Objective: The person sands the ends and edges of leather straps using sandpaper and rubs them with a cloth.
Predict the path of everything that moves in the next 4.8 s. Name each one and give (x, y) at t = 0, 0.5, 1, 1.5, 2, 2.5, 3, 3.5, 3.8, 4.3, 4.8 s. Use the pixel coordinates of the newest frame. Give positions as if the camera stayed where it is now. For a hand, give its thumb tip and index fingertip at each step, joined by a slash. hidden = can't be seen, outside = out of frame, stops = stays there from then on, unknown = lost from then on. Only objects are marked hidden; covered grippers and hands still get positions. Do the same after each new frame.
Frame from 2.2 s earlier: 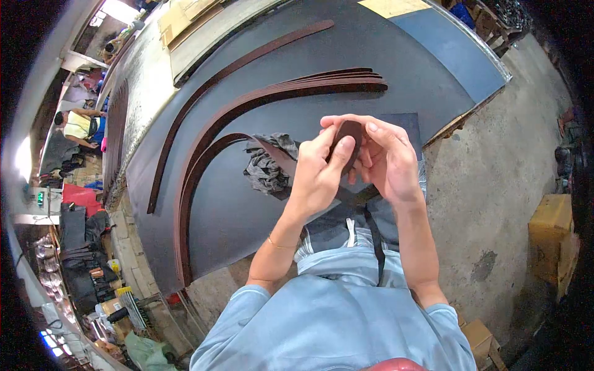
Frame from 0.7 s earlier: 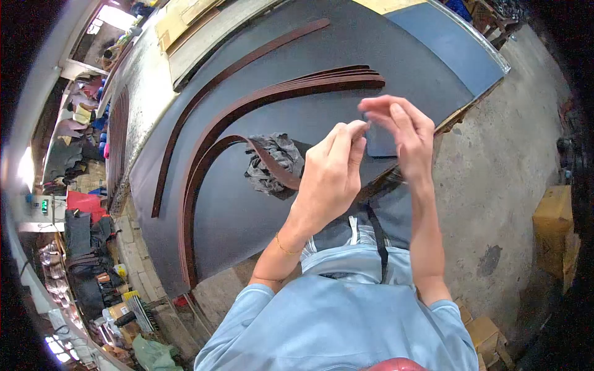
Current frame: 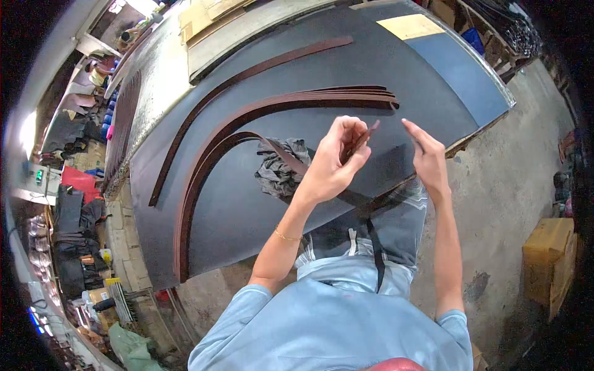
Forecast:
brown leather strap: (245, 136) (245, 138) (246, 135) (259, 131) (260, 131) (262, 128) (260, 129) (261, 126) (252, 123) stops
dark blue-gray sandpaper sheet with red side: (410, 139) (419, 121) (406, 135) (392, 148) (392, 148) (392, 148) (392, 148) (407, 143) (411, 138) (449, 134) (380, 143)
left hand: (369, 144)/(364, 129) (361, 143)/(366, 128) (361, 140)/(365, 128) (363, 138)/(357, 118) (367, 144)/(364, 124) (366, 150)/(368, 142) (371, 139)/(375, 125) (355, 126)/(359, 126) (361, 130)/(358, 125) (369, 146)/(366, 143) (367, 148)/(363, 146)
right hand: (416, 139)/(406, 118) (418, 136)/(406, 111) (418, 134)/(403, 107) (388, 129)/(388, 104) (380, 125)/(375, 109) (380, 137)/(384, 117) (392, 120)/(392, 108) (401, 164)/(402, 139) (420, 144)/(407, 126) (452, 132)/(448, 128) (389, 157)/(369, 141)

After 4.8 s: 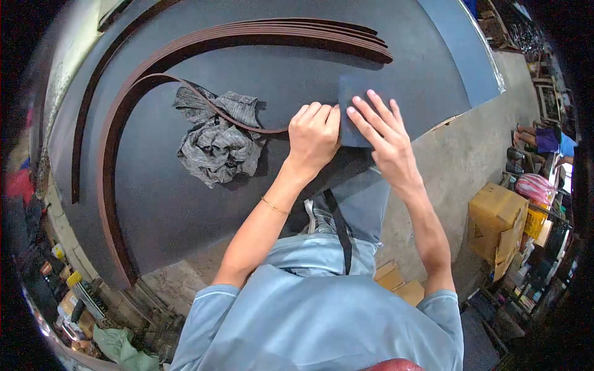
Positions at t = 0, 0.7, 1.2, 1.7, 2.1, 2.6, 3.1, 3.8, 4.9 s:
dark blue-gray sandpaper sheet with red side: (364, 111) (374, 106) (360, 111) (379, 92) (371, 110) (365, 114) (403, 94) (431, 121) (377, 109)
left hand: (343, 114)/(337, 111) (341, 112)/(338, 89) (340, 113)/(336, 89) (344, 113)/(337, 85) (343, 115)/(340, 86) (344, 116)/(337, 86) (343, 112)/(337, 83) (345, 111)/(356, 93) (343, 108)/(337, 76)
right hand: (374, 134)/(351, 109) (382, 121)/(361, 98) (370, 129)/(349, 107) (391, 114)/(368, 89) (381, 125)/(360, 99) (381, 129)/(357, 104) (407, 115)/(390, 88) (437, 145)/(434, 113) (377, 119)/(364, 94)

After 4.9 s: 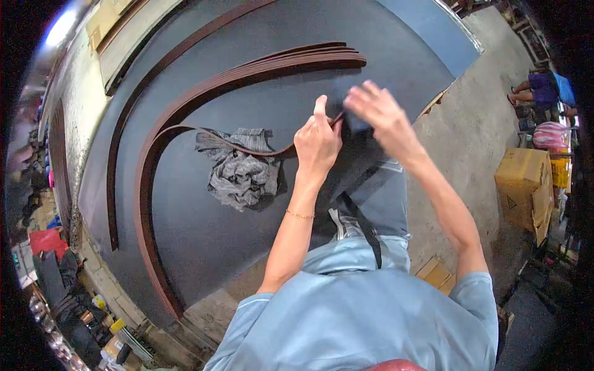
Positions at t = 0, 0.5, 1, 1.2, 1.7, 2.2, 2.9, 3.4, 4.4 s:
brown leather strap: (186, 128) (188, 128) (193, 127) (194, 126) (200, 120) (219, 111) (195, 119) stops
dark blue-gray sandpaper sheet with red side: (364, 109) (382, 97) (373, 108) (356, 116) (413, 95) (413, 96) (383, 91) (387, 92) (400, 100)
left hand: (336, 118)/(320, 92) (337, 117)/(318, 88) (338, 121)/(318, 90) (337, 118)/(321, 92) (327, 100)/(321, 97) (345, 121)/(342, 114) (340, 112)/(336, 111) (341, 114)/(337, 116) (347, 121)/(344, 121)
right hand: (367, 118)/(348, 100) (384, 105)/(368, 86) (374, 115)/(357, 98) (360, 126)/(339, 112) (410, 108)/(396, 82) (412, 108)/(396, 81) (381, 103)/(365, 85) (383, 104)/(368, 86) (391, 117)/(385, 90)

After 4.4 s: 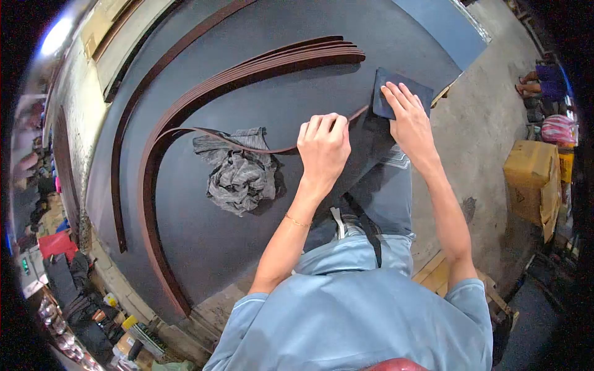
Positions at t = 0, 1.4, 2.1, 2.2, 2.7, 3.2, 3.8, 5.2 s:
brown leather strap: (189, 130) (212, 143) (212, 141) (211, 140) (184, 145) (195, 135) stops
dark blue-gray sandpaper sheet with red side: (402, 96) (419, 105) (419, 105) (419, 105) (419, 105) (400, 96) (386, 99) (370, 111)
left hand: (345, 122)/(342, 122) (342, 125)/(334, 98) (344, 124)/(339, 106) (355, 133)/(351, 114) (318, 136)/(318, 131) (342, 135)/(343, 125) (352, 127)/(348, 126) (351, 123)/(347, 123)
right hand: (393, 115)/(386, 86) (358, 125)/(349, 109) (368, 120)/(367, 100) (359, 128)/(368, 100) (394, 115)/(390, 106) (381, 119)/(383, 83) (395, 113)/(369, 94) (383, 130)/(356, 116)

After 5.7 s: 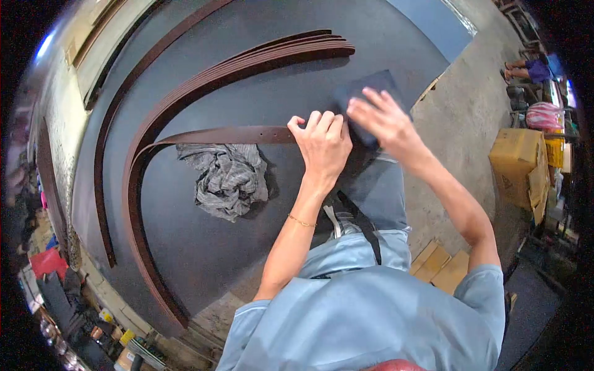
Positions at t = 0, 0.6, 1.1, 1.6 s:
dark blue-gray sandpaper sheet with red side: (371, 106) (390, 92) (376, 97) (381, 88)
left hand: (343, 119)/(340, 121) (348, 120)/(346, 118) stops
right hand: (378, 123)/(351, 110) (396, 105)/(373, 79) (380, 112)/(360, 97) (382, 103)/(365, 88)

